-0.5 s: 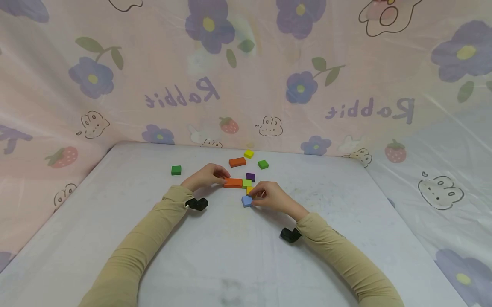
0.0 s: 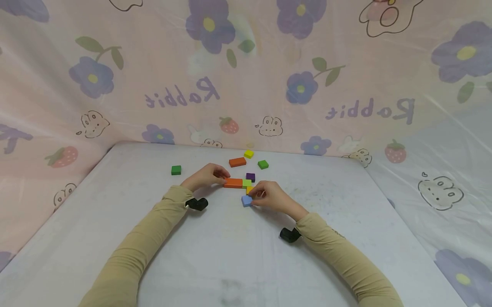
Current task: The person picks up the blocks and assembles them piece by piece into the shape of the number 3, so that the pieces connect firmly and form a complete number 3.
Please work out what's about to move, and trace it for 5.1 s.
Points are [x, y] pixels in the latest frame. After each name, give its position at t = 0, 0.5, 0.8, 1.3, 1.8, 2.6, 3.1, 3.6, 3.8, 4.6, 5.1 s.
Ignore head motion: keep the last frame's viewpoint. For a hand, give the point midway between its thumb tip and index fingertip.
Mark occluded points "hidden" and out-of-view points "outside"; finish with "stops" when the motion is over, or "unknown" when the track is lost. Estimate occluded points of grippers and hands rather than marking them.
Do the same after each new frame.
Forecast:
left hand: [229, 180] [229, 180] [229, 180] [226, 175] [195, 163] [172, 190] [172, 201] [172, 203] [171, 204] [172, 204] [182, 201]

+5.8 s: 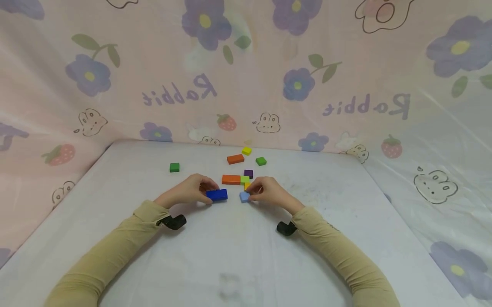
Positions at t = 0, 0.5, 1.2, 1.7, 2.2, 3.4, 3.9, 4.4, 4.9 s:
long dark blue block: [217, 195] [224, 195] [229, 201] stops
left hand: [216, 197] [225, 197] [230, 202] [230, 202] [231, 202] [211, 186] [183, 162] [173, 159] [172, 162]

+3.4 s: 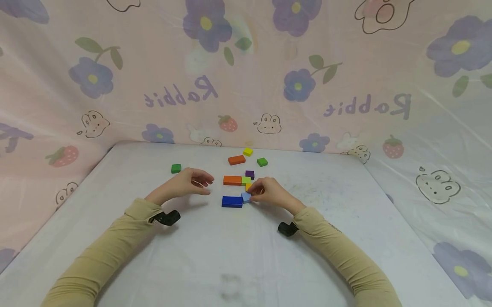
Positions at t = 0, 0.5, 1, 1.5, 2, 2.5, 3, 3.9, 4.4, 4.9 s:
dark green square block: [176, 168] [176, 168] [176, 168] [176, 168] [176, 168] [176, 168] [177, 168] [196, 179] [206, 188] [212, 194]
left hand: [212, 187] [184, 163] [175, 160] [174, 163] [175, 168] [176, 169] [178, 169] [196, 180] [207, 189] [213, 194]

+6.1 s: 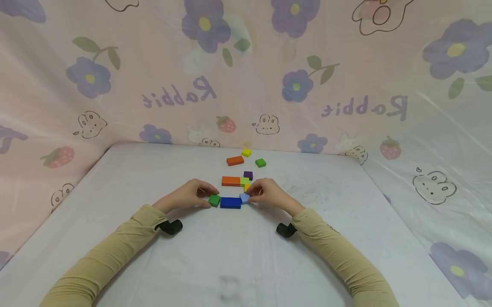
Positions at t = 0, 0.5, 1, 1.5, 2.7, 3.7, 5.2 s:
right hand: [249, 198] [249, 198] [249, 198] [249, 198] [250, 192] [265, 151] [262, 160]

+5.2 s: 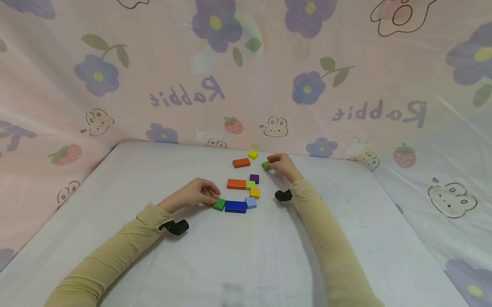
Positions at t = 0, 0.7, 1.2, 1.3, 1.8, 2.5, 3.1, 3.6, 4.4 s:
bright green square block: [266, 166] [265, 166] [259, 163] [258, 164] [253, 167] stops
right hand: [269, 163] [267, 164] [261, 162] [259, 162] [254, 166] stops

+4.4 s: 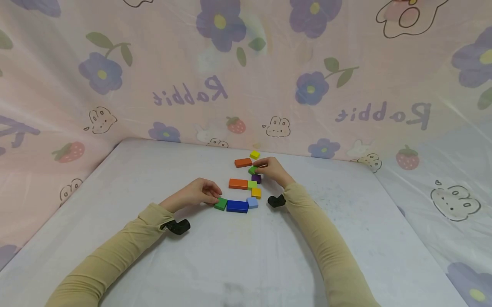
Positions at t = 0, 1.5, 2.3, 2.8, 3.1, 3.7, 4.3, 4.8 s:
left hand: [221, 200] [232, 162] [239, 162] stops

